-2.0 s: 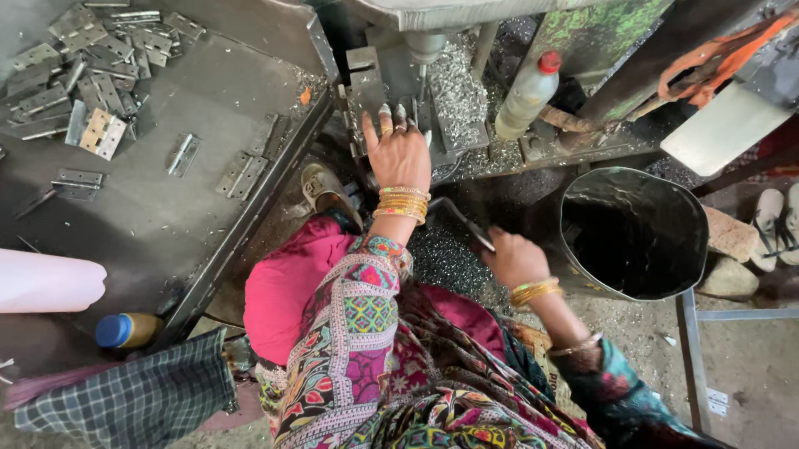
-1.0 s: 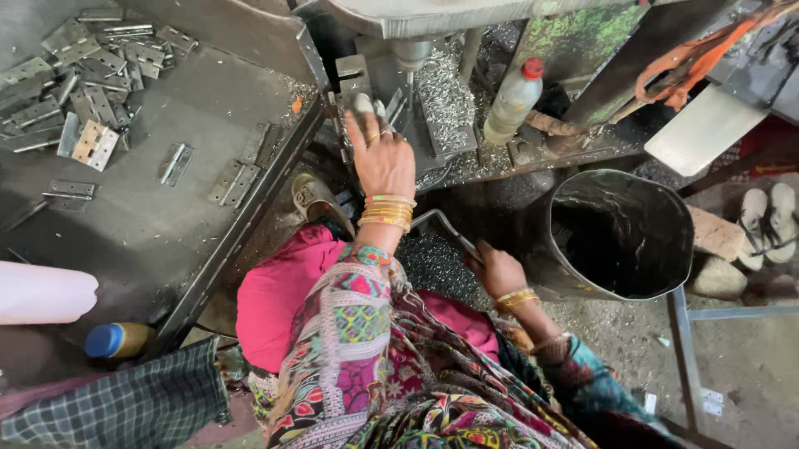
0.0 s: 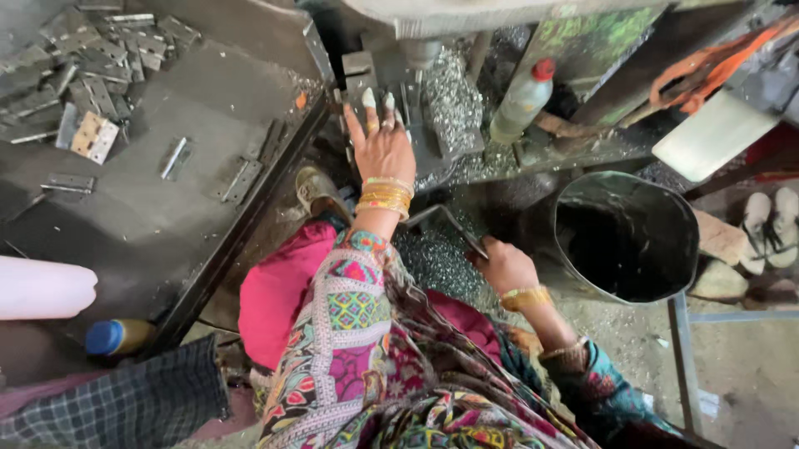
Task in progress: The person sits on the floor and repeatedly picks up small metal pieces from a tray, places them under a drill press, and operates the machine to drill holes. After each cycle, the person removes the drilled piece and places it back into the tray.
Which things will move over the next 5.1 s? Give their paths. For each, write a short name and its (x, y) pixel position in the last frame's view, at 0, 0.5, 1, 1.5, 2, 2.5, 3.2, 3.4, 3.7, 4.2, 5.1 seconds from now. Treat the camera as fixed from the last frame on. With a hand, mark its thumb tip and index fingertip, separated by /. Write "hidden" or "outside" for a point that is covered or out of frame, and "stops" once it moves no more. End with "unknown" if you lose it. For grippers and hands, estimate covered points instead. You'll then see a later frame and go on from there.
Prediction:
bent metal drill press lever: (454, 224) (454, 227) (454, 230) (452, 207) (445, 203) (453, 229) (453, 220) (455, 235) (449, 224) (461, 225) (458, 209)
small steel hinge: (403, 104) (404, 107) (403, 108) (410, 123) (407, 133) (407, 128) (406, 123) (406, 119) (397, 101) hidden hidden
left hand: (403, 139)/(391, 124) (399, 135)/(396, 121) (413, 134)/(395, 114) (428, 146)/(422, 136) (422, 155)/(398, 137) (410, 146)/(399, 125) (407, 138)/(394, 122) (401, 137)/(394, 117) (394, 127)/(390, 116) (310, 149)/(301, 134) (243, 180)/(238, 164)
right hand: (469, 261)/(486, 256) (472, 260)/(486, 256) (471, 255)/(486, 240) (460, 204)/(481, 201) (463, 212)/(483, 200) (471, 260)/(480, 248) (473, 255)/(485, 247) (466, 262)/(480, 256) (469, 256)/(482, 249) (481, 250)/(494, 237) (484, 205)/(497, 214)

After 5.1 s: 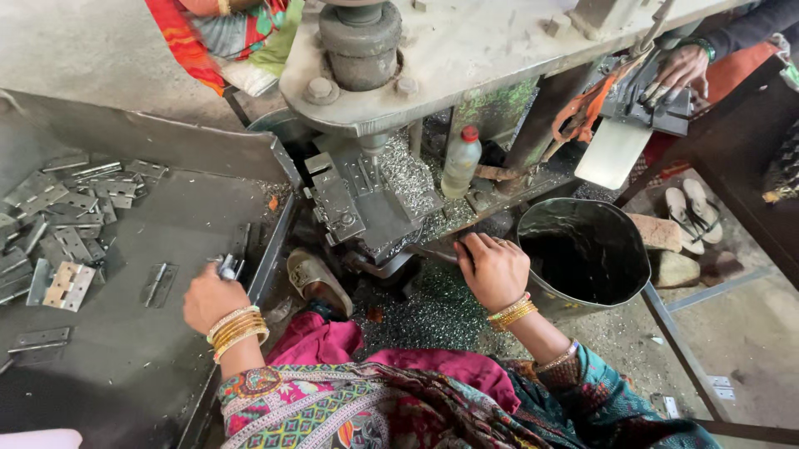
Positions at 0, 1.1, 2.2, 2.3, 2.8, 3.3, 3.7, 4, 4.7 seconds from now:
bent metal drill press lever: (434, 254) (429, 254) (430, 264) (434, 279) (433, 280) (433, 280) (429, 262) (421, 255) (425, 255)
small steel hinge: (230, 266) (369, 212) (368, 193) (368, 190) (368, 184) (366, 175) (376, 198) (385, 220) (377, 202)
left hand: (225, 278)/(218, 264) (381, 217)/(367, 203) (364, 207)/(356, 192) (363, 207)/(353, 189) (366, 208)/(357, 190) (364, 196)/(354, 179) (389, 211)/(360, 198) (388, 227)/(380, 216) (381, 214)/(364, 206)
right hand: (456, 246)/(469, 251) (451, 247)/(463, 249) (460, 293)/(472, 280) (457, 296)/(470, 284) (460, 306)/(467, 295) (459, 304)/(467, 295) (449, 272)/(463, 260) (434, 250)/(453, 247) (443, 265)/(459, 253)

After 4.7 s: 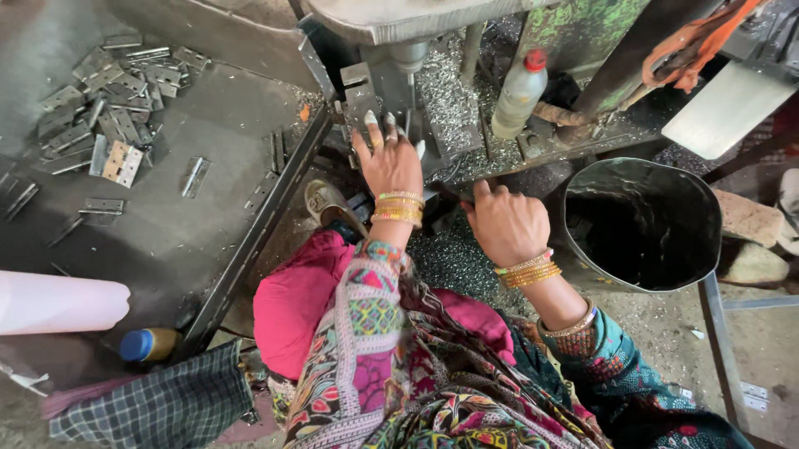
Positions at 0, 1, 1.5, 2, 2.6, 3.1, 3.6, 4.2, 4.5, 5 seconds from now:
bent metal drill press lever: (451, 196) (461, 218) (460, 221) (463, 221) (428, 190) (435, 195) (430, 200) (433, 197) (431, 196) (428, 192)
small steel hinge: (406, 127) (402, 109) (401, 103) hidden hidden hidden hidden hidden hidden hidden
small steel hinge: (275, 151) (275, 151) (275, 151) (275, 151) (244, 149) (246, 150) (241, 158) (233, 145) (224, 129) (227, 152)
left hand: (415, 144)/(398, 133) (396, 130)/(394, 116) (399, 124)/(396, 114) (394, 120)/(393, 110) (276, 158)/(254, 157) (280, 159)/(264, 156) (277, 163)/(246, 159) (248, 154)/(245, 154) (250, 148)/(237, 141) (256, 156)/(259, 137)
right hand: (468, 209)/(489, 199) (480, 247)/(493, 233) (476, 247)/(492, 236) (482, 250)/(494, 244) (448, 176)/(469, 182) (462, 178)/(482, 189) (455, 181)/(475, 189) (458, 178)/(477, 191) (458, 177)/(477, 191) (453, 177)/(469, 185)

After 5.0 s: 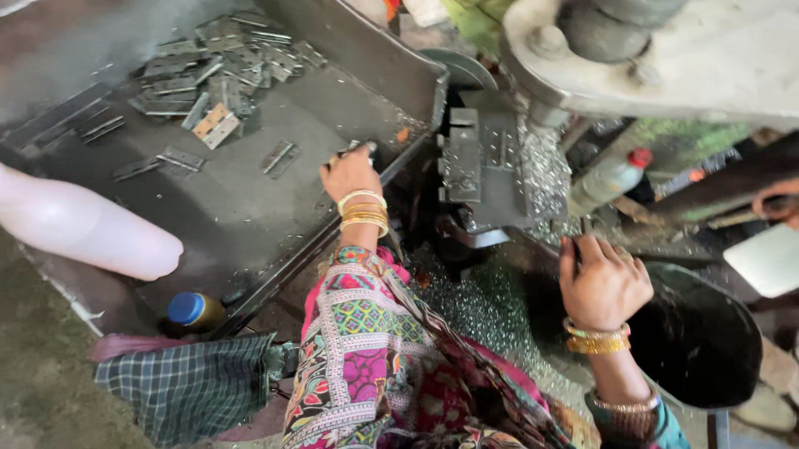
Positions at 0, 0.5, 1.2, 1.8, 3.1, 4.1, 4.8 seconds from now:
bent metal drill press lever: (534, 244) (548, 242) (536, 261) (527, 277) (520, 279) (529, 267) (529, 266)
small steel hinge: (355, 151) (511, 183) (511, 177) (507, 177) (508, 183) (507, 165) (511, 173)
left hand: (363, 160)/(371, 144) (517, 217)/(517, 193) (503, 197)/(490, 180) (499, 194)/(492, 179) (514, 197)/(498, 178) (507, 180)/(494, 159) (500, 193)/(494, 183)
right hand: (566, 238)/(579, 250) (571, 239)/(584, 251) (551, 293)/(572, 292) (540, 308)/(559, 303) (540, 314)/(553, 306) (543, 296)/(561, 294) (542, 298)/(560, 296)

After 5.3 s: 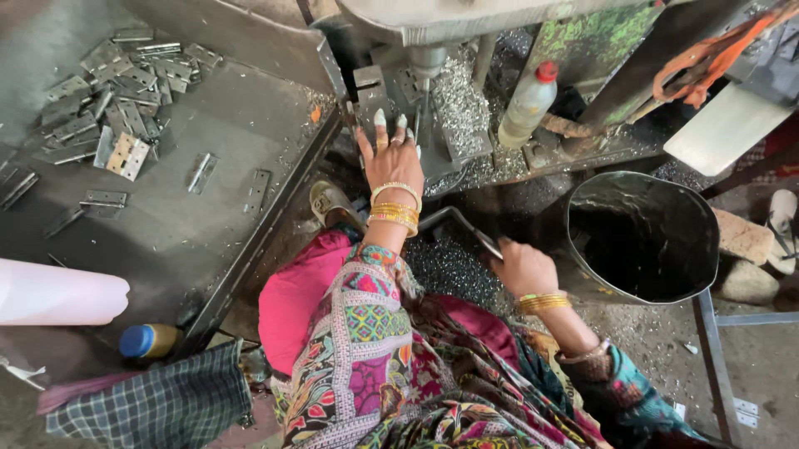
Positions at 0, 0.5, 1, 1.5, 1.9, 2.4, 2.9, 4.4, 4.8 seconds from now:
bent metal drill press lever: (468, 227) (467, 228) (466, 228) (464, 228) (465, 229) (466, 216) (465, 208) (465, 228) (465, 216)
small steel hinge: (416, 122) (414, 109) (415, 103) (414, 98) (412, 93) (421, 128) (421, 121) (413, 115) (414, 110)
left hand: (411, 145)/(406, 133) (408, 136)/(405, 118) (406, 127)/(405, 103) (404, 131)/(406, 107) (406, 128)/(406, 104) (438, 157)/(414, 131) (426, 142)/(418, 131) (412, 131)/(403, 114) (408, 136)/(401, 119)
right hand: (486, 254)/(502, 243) (485, 258)/(499, 246) (483, 253)/(500, 245) (482, 257)/(497, 250) (485, 258)/(499, 253) (480, 237)/(504, 229) (477, 229)/(496, 215) (485, 254)/(498, 235) (487, 250)/(499, 238)

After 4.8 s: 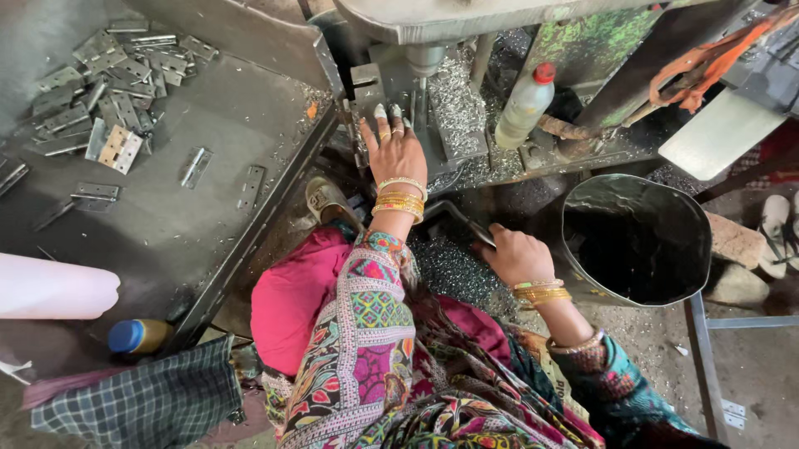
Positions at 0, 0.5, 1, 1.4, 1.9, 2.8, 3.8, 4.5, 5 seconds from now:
small steel hinge: (413, 114) (414, 109) (414, 100) (417, 93) (414, 96) hidden hidden hidden hidden
small steel hinge: (251, 187) (251, 187) (251, 187) (251, 187) (251, 187) (223, 175) (241, 179) (237, 173) (386, 174)
left hand: (407, 139)/(400, 122) (407, 133)/(403, 117) (409, 125)/(404, 105) (410, 126)/(406, 109) (409, 128)/(405, 115) (231, 181)/(221, 170) (241, 186)/(237, 185) (241, 182)/(231, 178) (394, 182)/(395, 171)
right hand: (485, 253)/(496, 241) (489, 256)/(498, 241) (484, 251)/(495, 235) (478, 257)/(492, 248) (479, 259)/(492, 250) (481, 201)/(505, 200) (488, 206)/(511, 216) (483, 207)/(508, 212) (471, 227)/(490, 201)

